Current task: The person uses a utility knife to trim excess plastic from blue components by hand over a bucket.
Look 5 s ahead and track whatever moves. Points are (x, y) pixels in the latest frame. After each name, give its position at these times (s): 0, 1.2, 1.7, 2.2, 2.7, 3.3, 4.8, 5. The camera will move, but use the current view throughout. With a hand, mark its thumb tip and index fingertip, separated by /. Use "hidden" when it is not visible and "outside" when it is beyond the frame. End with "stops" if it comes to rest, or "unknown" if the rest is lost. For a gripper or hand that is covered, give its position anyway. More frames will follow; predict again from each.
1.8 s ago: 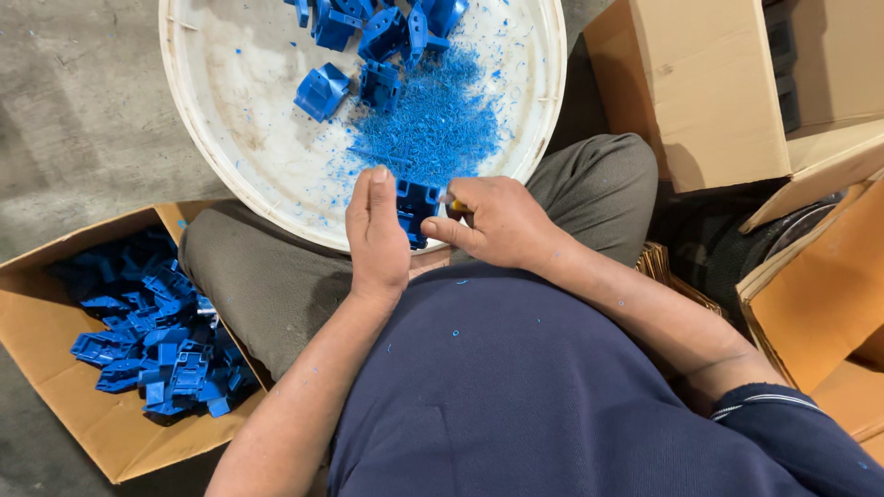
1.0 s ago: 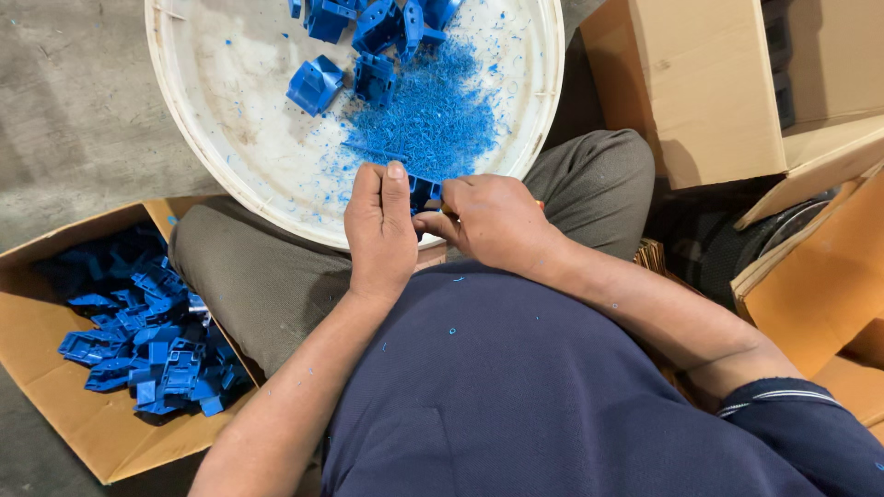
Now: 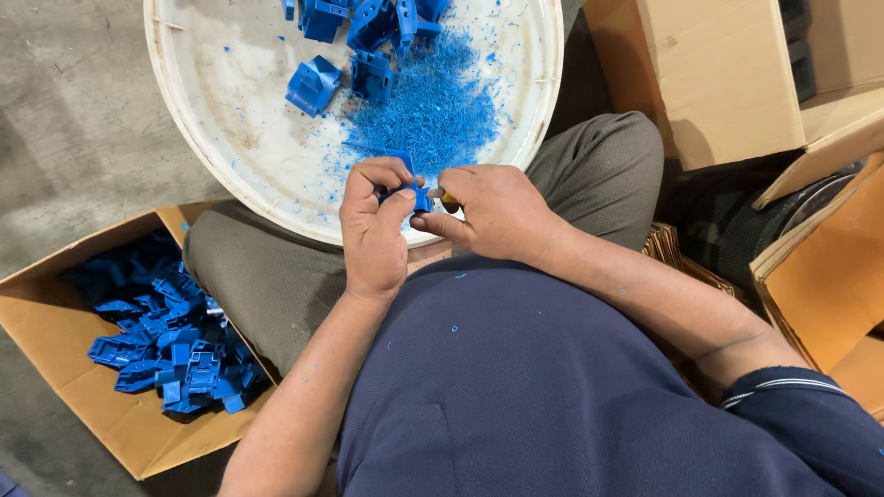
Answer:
blue plastic component: (407, 188) (406, 206) (409, 210) (412, 217) (414, 213) (412, 212) (397, 163) (408, 168)
yellow utility knife: (449, 199) (450, 186) (441, 192) (437, 199) (439, 206) (440, 204) (444, 172) (449, 154)
left hand: (408, 198)/(395, 188) (389, 166)/(401, 184) (396, 169)/(400, 190) (401, 170)/(402, 191) (401, 169)/(403, 192) (398, 167)/(401, 192) (379, 118)/(396, 137) (385, 122)/(401, 139)
right hand: (419, 223)/(457, 206) (421, 241)/(442, 191) (416, 253)/(448, 196) (416, 275)/(441, 202) (414, 261)/(445, 210) (414, 260)/(446, 208) (421, 196)/(458, 186) (421, 200)/(431, 140)

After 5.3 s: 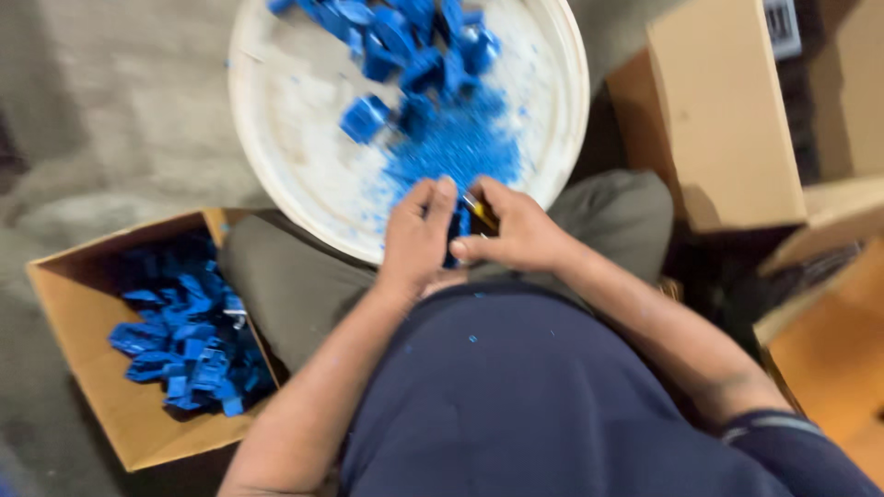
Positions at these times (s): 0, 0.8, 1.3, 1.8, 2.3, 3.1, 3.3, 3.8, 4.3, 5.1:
blue plastic component: (454, 225) (472, 212) (442, 228) (450, 227) (445, 227) (446, 235) stops
yellow utility knife: (478, 210) (517, 189) (487, 232) (481, 240) (483, 243) (481, 238) (480, 238) (479, 240) (479, 245) (483, 249)
left hand: (447, 189)/(449, 214) (487, 186)/(474, 183) (426, 215)/(422, 214) (441, 219)/(433, 218) (437, 212)/(431, 212) (444, 209)/(434, 216) (442, 209)/(434, 216) (448, 210)/(436, 218) (456, 209)/(440, 219) (468, 216)/(448, 222)
right hand: (459, 251)/(477, 213) (520, 189)/(505, 178) (463, 261)/(479, 231) (456, 255)/(489, 251) (459, 256)/(484, 250) (458, 269)/(482, 240) (458, 270)/(482, 242) (457, 272)/(483, 244) (457, 273)/(480, 244) (455, 283)/(492, 254)

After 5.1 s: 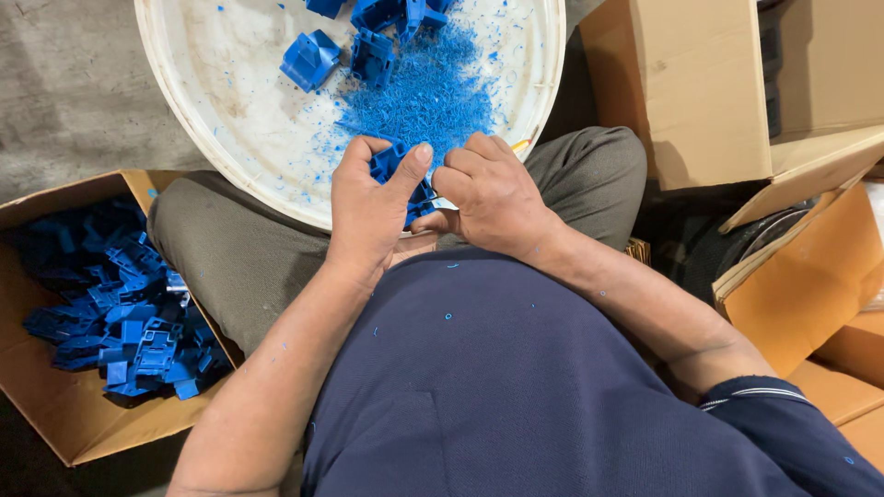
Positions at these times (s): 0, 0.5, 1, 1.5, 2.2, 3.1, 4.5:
blue plastic component: (406, 179) (408, 182) (409, 183) (403, 175) (410, 204) (414, 210) (417, 207)
left hand: (426, 150)/(403, 159) (418, 149)/(402, 153) (418, 151)/(403, 149) (401, 144)/(386, 147) (411, 153)/(407, 155) (417, 162)/(407, 161) (414, 160)/(405, 157)
right hand: (413, 232)/(455, 197) (413, 234)/(451, 192) (415, 237)/(455, 199) (425, 206)/(443, 187) (413, 250)/(438, 192) (411, 255)/(445, 199) (408, 246)/(447, 207)

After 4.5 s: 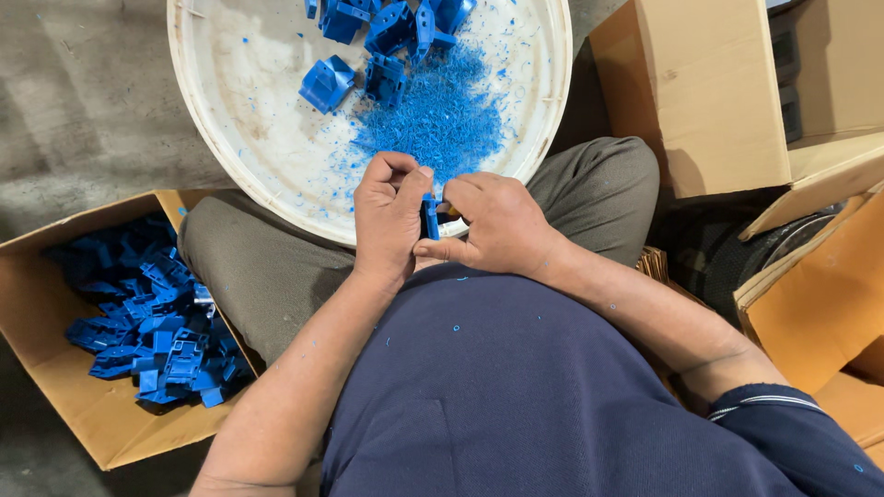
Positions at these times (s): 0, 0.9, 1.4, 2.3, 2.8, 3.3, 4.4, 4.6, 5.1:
blue plastic component: (428, 217) (428, 211) (426, 199) (417, 162) (404, 161) (427, 172) (433, 180) (431, 183) (436, 174)
yellow utility knife: (449, 207) (453, 220) (463, 194) (473, 115) (479, 152) (444, 153) (452, 163) (450, 168) (463, 181)
left hand: (425, 172)/(417, 170) (422, 166)/(415, 169) (414, 148)/(414, 158) (420, 135)/(416, 140) (391, 119)/(402, 134) (405, 127)/(416, 156) (422, 127)/(423, 163) (423, 130)/(423, 164) (433, 131)/(428, 162)
right hand: (419, 254)/(457, 216) (423, 247)/(464, 225) (435, 207)/(455, 197) (470, 130)/(455, 108) (461, 171)/(464, 149) (405, 209)/(443, 151) (414, 223)/(459, 164) (414, 223)/(462, 173) (432, 214)/(477, 196)

